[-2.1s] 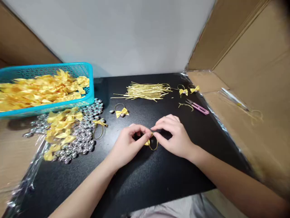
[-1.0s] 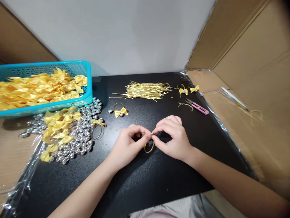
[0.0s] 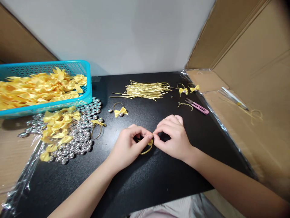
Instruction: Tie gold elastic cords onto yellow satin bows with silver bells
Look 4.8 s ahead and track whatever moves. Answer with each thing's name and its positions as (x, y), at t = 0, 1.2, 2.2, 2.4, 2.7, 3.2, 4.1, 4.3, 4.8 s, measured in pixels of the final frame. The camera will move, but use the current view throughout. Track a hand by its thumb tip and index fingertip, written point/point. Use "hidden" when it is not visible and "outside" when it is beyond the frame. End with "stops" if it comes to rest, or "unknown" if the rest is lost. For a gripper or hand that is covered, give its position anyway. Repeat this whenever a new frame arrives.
left hand: (152, 136)/(151, 141) (151, 135)/(151, 141) (150, 134)/(152, 140) (150, 134)/(151, 141) (146, 134)/(148, 138) (150, 141)/(149, 145) (146, 138)/(146, 142) (147, 140)/(147, 144) (148, 140)/(147, 145)
right hand: (156, 133)/(157, 138) (157, 129)/(158, 134) (151, 135)/(153, 136) (151, 134)/(153, 136) (152, 136)/(155, 140) (155, 137)/(160, 142) (166, 137)/(171, 143) (165, 136)/(170, 142) (164, 143)/(169, 146)

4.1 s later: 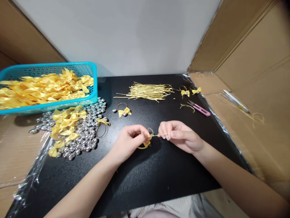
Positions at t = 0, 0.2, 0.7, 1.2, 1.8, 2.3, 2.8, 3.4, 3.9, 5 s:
left hand: (149, 137)/(148, 141) (150, 139)/(150, 143) (150, 139)/(150, 144) (150, 139)/(152, 145) (149, 136)/(149, 142) (151, 132)/(149, 136) (149, 136)/(149, 140) (149, 137)/(149, 142) (148, 136)/(147, 141) (156, 139)/(153, 145)
right hand: (169, 136)/(173, 142) (168, 135)/(172, 141) (167, 142)/(171, 145) (167, 147)/(173, 149) (172, 123)/(175, 130) (161, 127)/(161, 131) (155, 136)/(154, 135) (156, 135)/(156, 140) (159, 129)/(161, 131) (158, 136)/(160, 139)

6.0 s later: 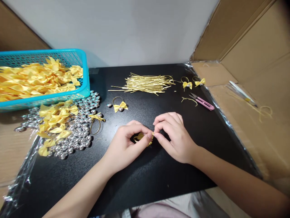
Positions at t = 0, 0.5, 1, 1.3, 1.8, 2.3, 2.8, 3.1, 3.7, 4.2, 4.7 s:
yellow satin bow with gold cord and silver bell: (142, 139) (144, 137) (153, 139) (154, 144) (154, 144) (152, 140) (153, 142) (153, 142) (150, 144) (145, 144) (142, 146)
left hand: (151, 134)/(154, 141) (151, 135)/(151, 136) (149, 135)/(149, 139) (149, 136)/(151, 141) (150, 136)/(151, 141) (146, 134)/(148, 140) (152, 135)/(153, 141) (150, 135)/(151, 141) (151, 134)/(151, 142) (147, 132)/(148, 138) (153, 135)/(153, 142)

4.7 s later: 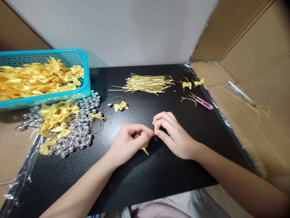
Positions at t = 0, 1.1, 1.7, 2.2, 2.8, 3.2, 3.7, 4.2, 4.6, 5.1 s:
yellow satin bow with gold cord and silver bell: (142, 144) (144, 141) (143, 140) (147, 142) (151, 143) (147, 142) (146, 144) (145, 147) (144, 144) (144, 144)
left hand: (153, 133)/(153, 141) (153, 132)/(152, 139) (152, 132)/(154, 136) (154, 130)/(154, 136) (155, 128)/(155, 133) (152, 129)/(152, 135) (152, 135)/(152, 139) (150, 134)/(153, 144) (152, 132)/(151, 140) (151, 130)/(149, 140)

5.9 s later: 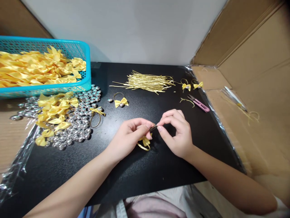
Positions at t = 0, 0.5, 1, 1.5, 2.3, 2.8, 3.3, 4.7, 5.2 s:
yellow satin bow with gold cord and silver bell: (145, 142) (148, 141) (147, 143) (149, 139) (149, 137) (149, 136) (150, 137) (146, 137) (146, 139)
left hand: (153, 125)/(153, 131) (156, 126)/(154, 118) (157, 128)/(153, 123) (156, 131)/(153, 136) (154, 132)/(152, 138) (154, 130)/(151, 137) (156, 131)/(153, 138) (153, 129)/(150, 128) (153, 125)/(150, 129)
right hand: (159, 125)/(158, 130) (154, 129)/(152, 129) (155, 129)/(156, 132) (155, 127)/(155, 129) (156, 126)/(156, 131) (158, 125)/(157, 130) (156, 126)/(155, 130) (154, 129)/(154, 133) (156, 129)/(158, 135)

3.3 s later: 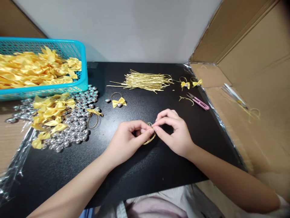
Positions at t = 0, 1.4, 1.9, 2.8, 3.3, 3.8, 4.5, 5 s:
left hand: (154, 131)/(151, 138) (151, 129)/(149, 128) (151, 124)/(148, 129) (153, 127)/(151, 131) (153, 127)/(150, 132) (154, 129)/(152, 133) (153, 134)/(150, 137) (151, 133)/(150, 138)

